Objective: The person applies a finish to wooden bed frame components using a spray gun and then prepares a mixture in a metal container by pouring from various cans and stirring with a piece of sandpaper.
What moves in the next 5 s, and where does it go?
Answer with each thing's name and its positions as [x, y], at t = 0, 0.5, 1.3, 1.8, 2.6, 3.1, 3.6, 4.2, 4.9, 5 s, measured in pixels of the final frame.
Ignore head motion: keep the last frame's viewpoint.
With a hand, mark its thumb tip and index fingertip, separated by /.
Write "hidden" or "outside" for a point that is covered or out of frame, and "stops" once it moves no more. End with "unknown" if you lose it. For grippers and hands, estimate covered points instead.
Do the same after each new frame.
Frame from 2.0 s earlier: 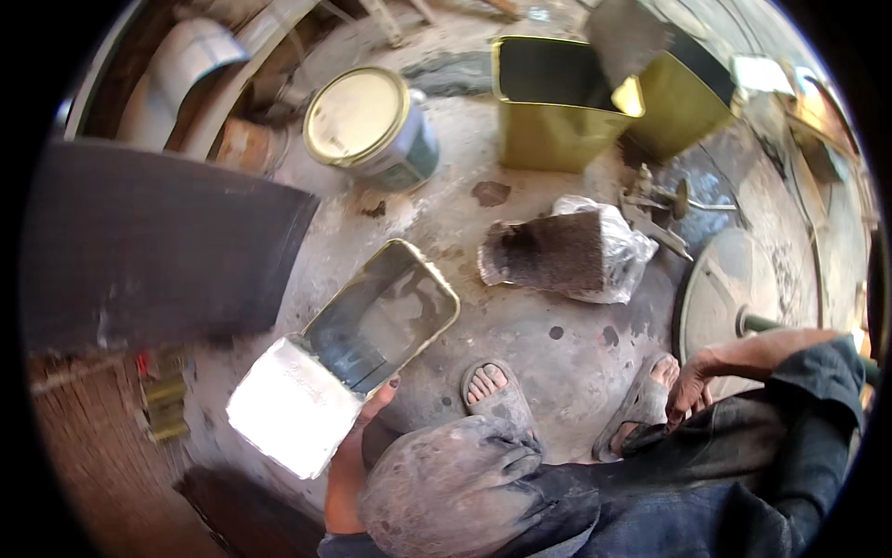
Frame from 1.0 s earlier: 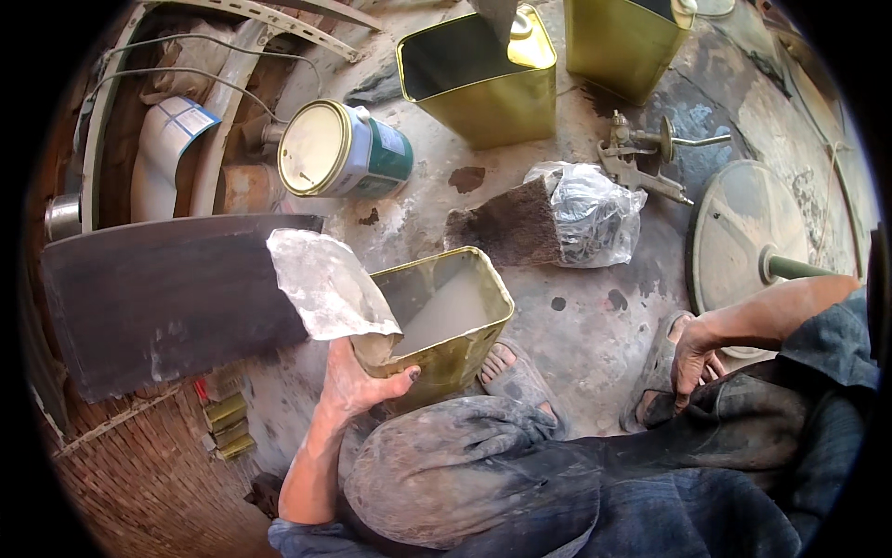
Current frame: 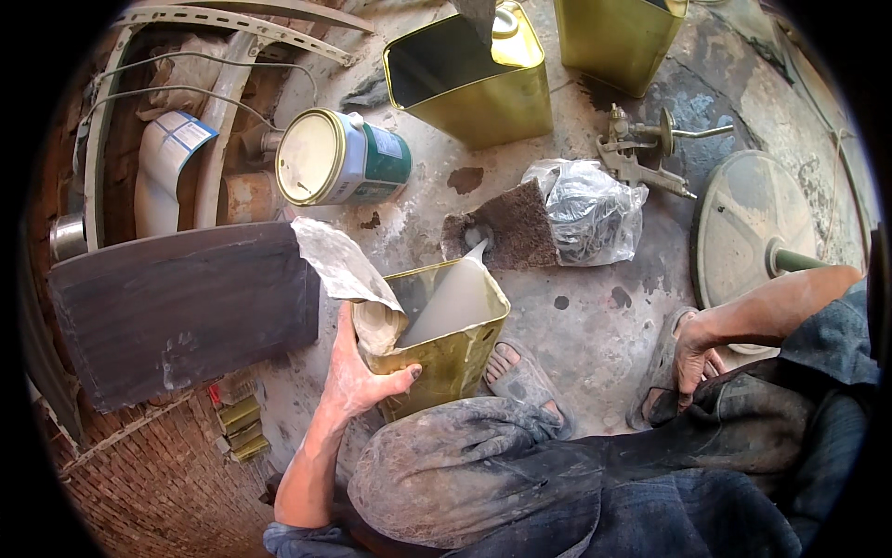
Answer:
left hand: [414, 371]/[365, 293] [414, 372]/[362, 292] [414, 373]/[360, 291] [414, 374]/[361, 293] [412, 376]/[363, 293] [414, 376]/[365, 294] [412, 376]/[362, 294] [412, 380]/[352, 292] [401, 375]/[347, 298] [410, 370]/[354, 289]
right hand: [687, 409]/[694, 410] [695, 412]/[700, 412] [701, 413]/[707, 411] [700, 411]/[706, 409] [698, 409]/[704, 406] [691, 405]/[699, 402] [687, 403]/[694, 400] [644, 396]/[650, 397] [658, 397]/[669, 395] [678, 403]/[690, 400]

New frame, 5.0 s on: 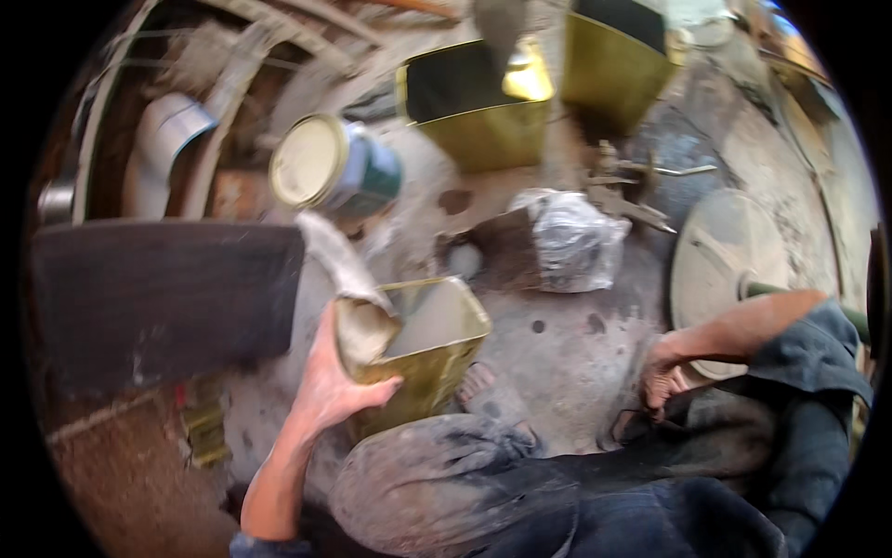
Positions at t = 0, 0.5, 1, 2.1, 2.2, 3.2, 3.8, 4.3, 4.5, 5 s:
paint-stained gold tin with cut-open lid: [414, 346] [407, 360] hidden [406, 359] hidden hidden [400, 359] stops

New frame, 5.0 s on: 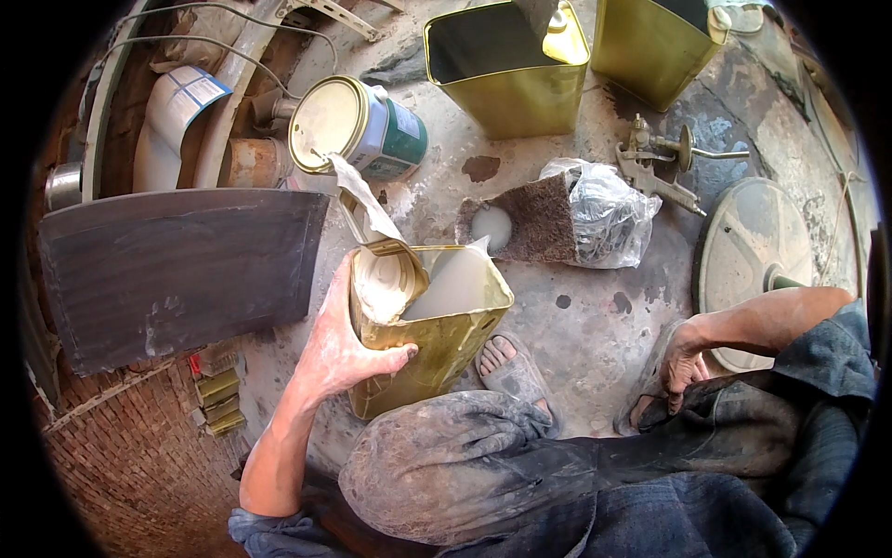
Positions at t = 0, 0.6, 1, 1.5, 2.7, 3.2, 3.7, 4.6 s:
paint-stained gold tin with cut-open lid: [425, 325] [424, 325] [424, 324] [423, 324] [404, 318] [402, 321] [412, 311] [434, 322]
right hand: [673, 414]/[684, 411] [674, 414]/[687, 411] [673, 413]/[686, 409] [673, 413]/[685, 406] [674, 414]/[692, 411] [670, 407]/[682, 407] [621, 336]/[629, 332] [630, 372]/[638, 363]

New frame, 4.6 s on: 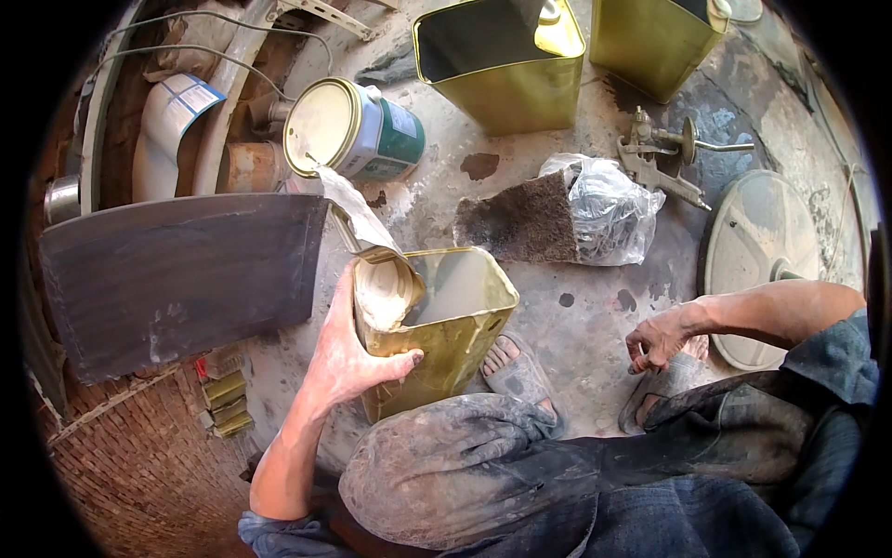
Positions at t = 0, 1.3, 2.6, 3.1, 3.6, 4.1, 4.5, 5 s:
paint-stained gold tin with cut-open lid: [432, 325] [431, 322] [430, 323] [429, 324] [428, 324] [373, 309] [327, 255] [345, 271]
right hand: [635, 371]/[643, 362] [638, 373]/[644, 364] [640, 373]/[649, 368] [640, 370]/[648, 367] [640, 369]/[647, 362] [642, 368]/[650, 364] [633, 354]/[640, 343] [577, 283]/[547, 202]

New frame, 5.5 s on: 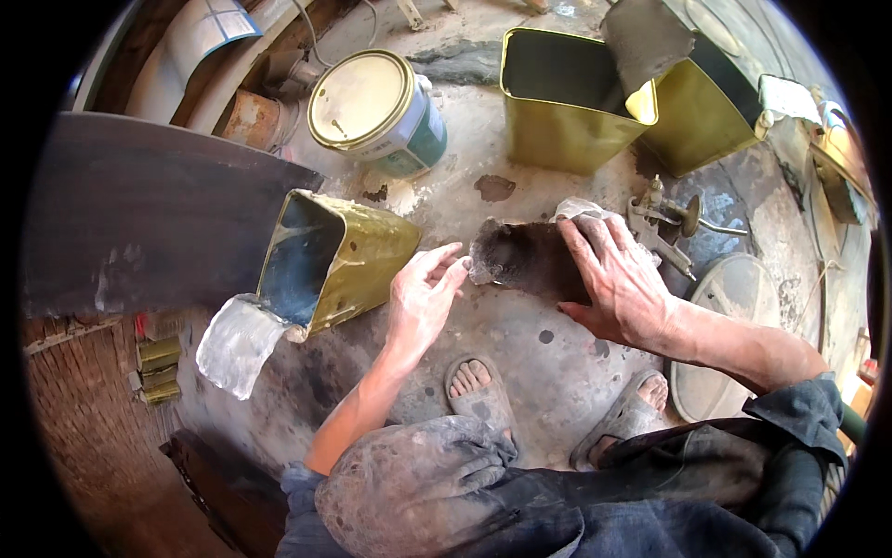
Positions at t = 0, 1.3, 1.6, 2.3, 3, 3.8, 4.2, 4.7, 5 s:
dark brown sandpaper sheet: [530, 257] [469, 309] [461, 300] [502, 252] [505, 217] [501, 174] [441, 125] [341, 157] [301, 222]
left hand: [461, 267]/[457, 247] [407, 289]/[402, 272] [404, 276]/[397, 257] [456, 258]/[453, 242] [444, 228]/[448, 213] [454, 298]/[466, 288] [500, 307]/[506, 294] [517, 315]/[526, 303] [526, 315]/[533, 312]
right hand: [575, 303]/[571, 222] [533, 363]/[525, 329] [543, 349]/[531, 313] [595, 313]/[566, 275] [607, 247]/[578, 228] [606, 210]/[582, 191] [562, 155]/[531, 135] [451, 163]/[411, 153] [362, 259]/[342, 238]

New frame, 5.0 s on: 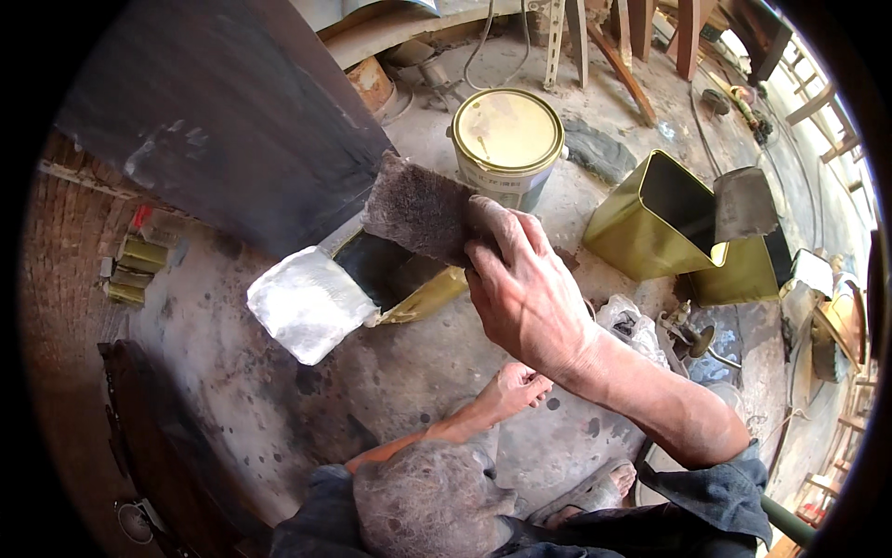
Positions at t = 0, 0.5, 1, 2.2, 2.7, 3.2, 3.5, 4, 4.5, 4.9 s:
dark brown sandpaper sheet: [421, 209] [414, 193] [399, 217] [470, 261] [488, 275] stops
metal spray gun: [683, 336] [683, 336] [683, 336] [683, 336] [683, 336] [676, 336] [695, 340] [564, 424] [540, 395] [596, 355]
left hand: [551, 378]/[553, 378] [564, 386]/[566, 385] [571, 389]/[571, 389] [568, 396]/[571, 395] [561, 402]/[565, 393] [558, 424]/[556, 430] [566, 430]/[568, 425] [554, 404]/[575, 384] [535, 449]/[558, 410] [584, 402]/[596, 349]
right hand: [484, 276]/[479, 248] [473, 249]/[471, 222] [445, 303]/[445, 258] [535, 324]/[510, 304] [524, 415]/[494, 396] [669, 378]/[678, 365] [688, 371]/[698, 367] [586, 444]/[603, 426] [547, 433]/[558, 414] [584, 415]/[579, 394]

